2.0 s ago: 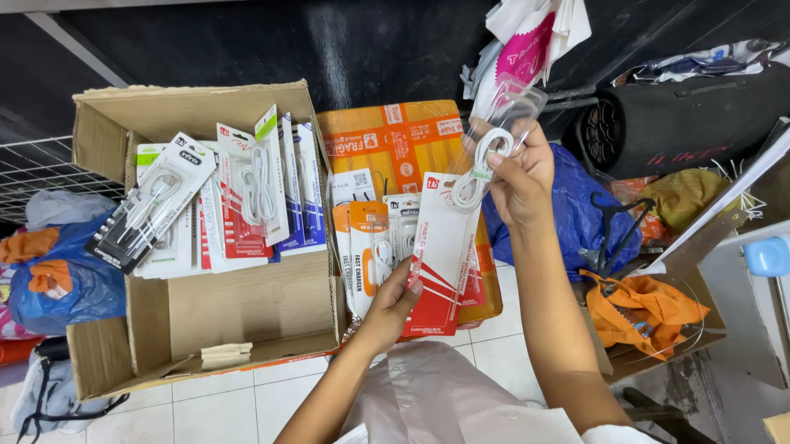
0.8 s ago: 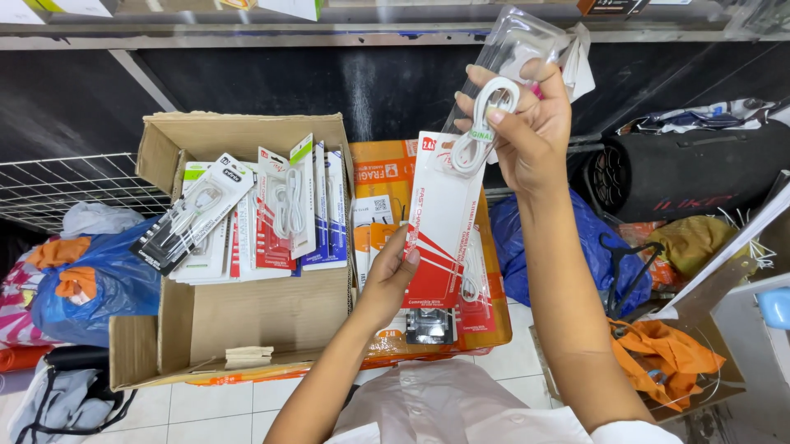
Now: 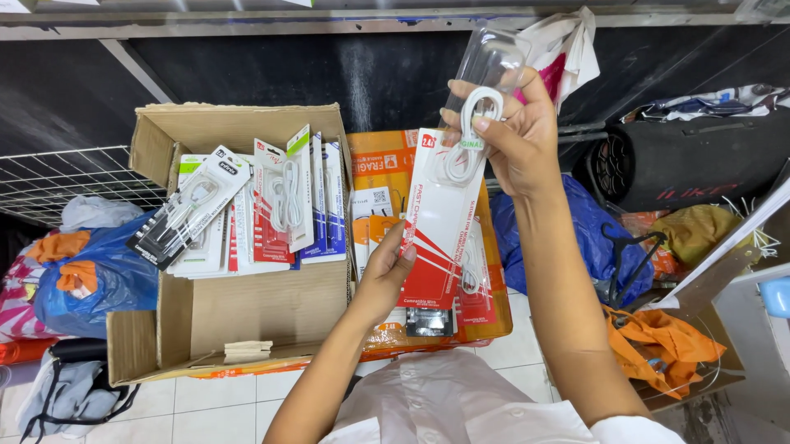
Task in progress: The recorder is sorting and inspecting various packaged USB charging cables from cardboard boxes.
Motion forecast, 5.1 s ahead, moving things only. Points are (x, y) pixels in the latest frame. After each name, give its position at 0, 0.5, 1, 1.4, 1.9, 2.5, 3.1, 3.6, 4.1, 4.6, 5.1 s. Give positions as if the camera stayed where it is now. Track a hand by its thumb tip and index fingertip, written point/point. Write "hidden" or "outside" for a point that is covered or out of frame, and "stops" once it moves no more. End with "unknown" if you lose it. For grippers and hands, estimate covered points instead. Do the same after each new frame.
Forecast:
red and white itel cable pack: (441, 216) (435, 235) (430, 232) (432, 237) (431, 238) (434, 240) (428, 232) (419, 219) (312, 222) (259, 196) (244, 195)
left hand: (417, 248)/(422, 217) (391, 219)/(450, 222) (387, 214)/(451, 215) (390, 216)/(449, 213) (384, 216)/(453, 213) (387, 217)/(456, 212) (378, 206)/(441, 199) (368, 196)/(432, 188) (281, 208)/(295, 188) (182, 301)/(172, 281) (229, 314)/(225, 291)
right hand: (480, 121)/(502, 82) (469, 132)/(511, 55) (447, 157)/(498, 66) (443, 168)/(502, 68) (456, 129)/(463, 90) (444, 163)/(447, 121) (431, 204)/(429, 160) (421, 216)/(417, 172) (333, 208)/(327, 203) (267, 180)/(271, 173) (300, 181)/(301, 163)

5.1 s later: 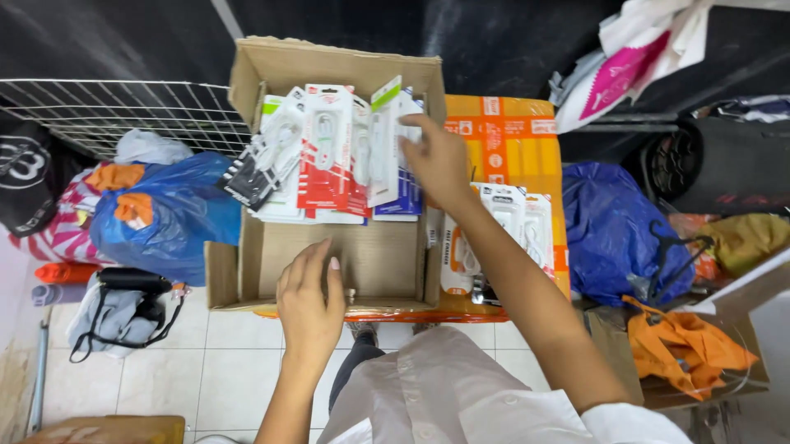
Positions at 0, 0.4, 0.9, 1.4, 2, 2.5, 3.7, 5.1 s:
red and white itel cable pack: (537, 234) (537, 234) (537, 234) (562, 245) (621, 235) (594, 213) (611, 247) (615, 237)
left hand: (332, 263)/(328, 240) (442, 270)/(449, 245) (546, 309)/(566, 285) (542, 307)/(559, 284) (534, 260)/(529, 230) (520, 220)/(525, 200) (536, 270)/(529, 235) (529, 265)/(524, 228)
right hand: (401, 141)/(405, 122) (625, 210)/(630, 198) (544, 254)/(566, 241) (528, 256)/(543, 252) (578, 243)/(593, 218) (551, 224)/(583, 187) (630, 128)/(641, 102) (643, 132)/(667, 107)

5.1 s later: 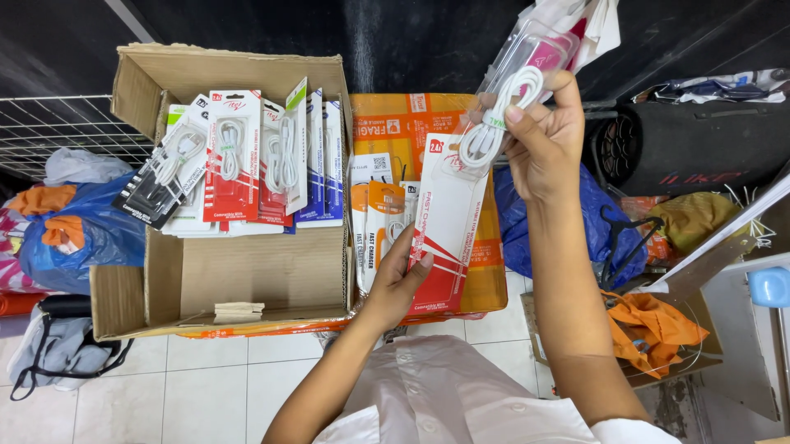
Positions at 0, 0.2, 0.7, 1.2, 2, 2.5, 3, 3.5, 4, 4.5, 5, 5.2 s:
red and white itel cable pack: (447, 223) (447, 224) (439, 228) (435, 244) (430, 241) (431, 252) (431, 242) (421, 227) (371, 223) (283, 155) (272, 157) (271, 149)
left hand: (432, 258)/(428, 219) (432, 258)/(430, 217) (410, 246)/(421, 218) (385, 226)/(459, 231) (385, 216)/(454, 214) (389, 220)/(461, 221) (386, 211)/(454, 214) (373, 201)/(437, 199) (343, 206)/(352, 182) (262, 284)/(212, 248) (246, 299)/(238, 267) (272, 294)/(272, 264)
right hand: (510, 109)/(532, 82) (507, 114)/(535, 82) (475, 129)/(493, 102) (453, 156)/(461, 121) (442, 190)/(457, 117) (431, 174)/(433, 122) (423, 210)/(427, 154) (424, 216)/(423, 172) (398, 203)/(391, 206) (301, 138)/(298, 130) (289, 141)/(293, 126) (327, 131)/(327, 112)

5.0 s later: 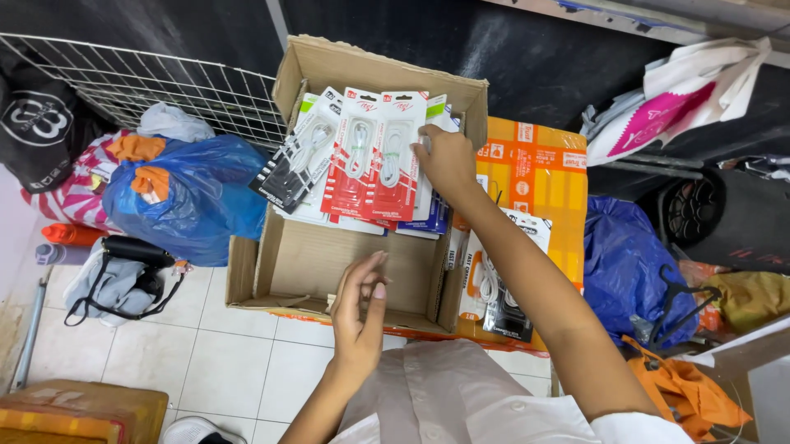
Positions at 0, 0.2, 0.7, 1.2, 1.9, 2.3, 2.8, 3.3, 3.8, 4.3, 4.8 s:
black and white Infinix cable pack: (516, 281) (516, 281) (516, 281) (516, 281) (531, 265) (543, 262) (561, 263) (531, 269) (543, 268) (538, 246) (537, 268)
left hand: (381, 286)/(382, 256) (401, 287)/(407, 259) (508, 332)/(540, 318) (516, 321)/(529, 287) (507, 308)/(506, 270) (487, 316)/(503, 273) (501, 296)/(506, 269) (489, 282)/(494, 266) (495, 285)/(500, 268) (492, 275)/(519, 267) (510, 299)/(496, 265)
right hand: (416, 144)/(423, 130) (463, 144)/(467, 126) (540, 255)/(546, 247) (538, 263)/(538, 259) (539, 264)/(538, 260) (555, 260)/(550, 256) (566, 259)/(561, 250) (540, 262)/(537, 255) (512, 282)/(559, 244) (509, 280)/(534, 241) (549, 234)/(532, 217)

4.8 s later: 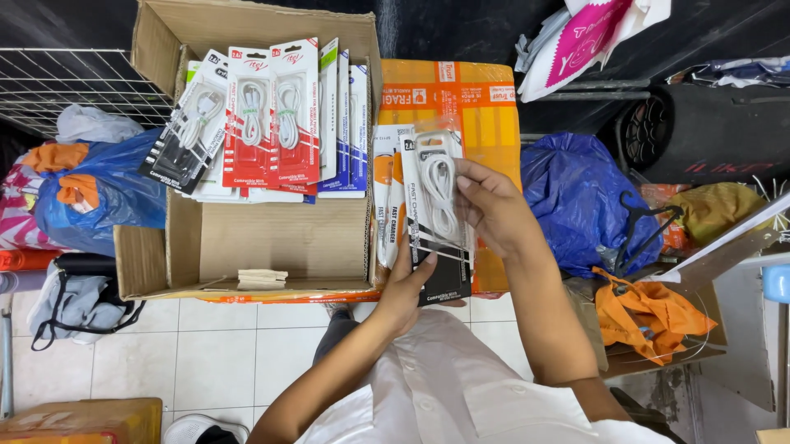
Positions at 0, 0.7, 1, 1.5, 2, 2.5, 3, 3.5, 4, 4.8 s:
black and white Infinix cable pack: (436, 218) (438, 228) (439, 216) (439, 197) (431, 184) (425, 183) (416, 166) (413, 174) stops
left hand: (433, 256)/(421, 223) (421, 269)/(419, 233) (419, 259)/(421, 218) (420, 243)/(423, 207) (416, 231)/(419, 193) (369, 209)/(447, 209) (361, 196)/(438, 195) (356, 201)/(436, 204) (360, 212)/(428, 186) (360, 218)/(425, 187)
right hand: (463, 181)/(445, 165) (483, 106)/(498, 73) (486, 99)/(499, 62) (490, 73)/(506, 40) (487, 59)/(511, 27) (483, 48)/(508, 12) (464, 58)/(486, 19) (482, 32)/outside (482, 35)/outside (489, 34)/outside

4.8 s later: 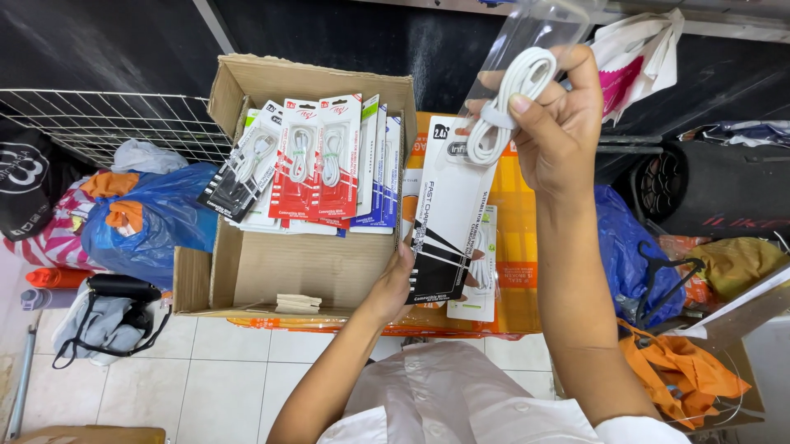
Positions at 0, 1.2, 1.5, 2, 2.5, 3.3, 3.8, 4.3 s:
black and white Infinix cable pack: (448, 210) (441, 210) (440, 210) (456, 224) (447, 220) (448, 218) (440, 207) (436, 195)
left hand: (400, 245)/(454, 221) (389, 239)/(461, 234) (388, 239)/(458, 231) (401, 245)/(459, 253) (391, 241)/(462, 250) (399, 235)/(461, 250) (388, 227)/(461, 231) (381, 215)/(455, 221)
right hand: (516, 96)/(546, 70) (463, 133)/(473, 102) (460, 141)/(467, 105) (497, 109)/(494, 38) (494, 121)/(511, 57) (482, 152)/(490, 78) (440, 173)/(469, 123) (418, 215)/(444, 165)

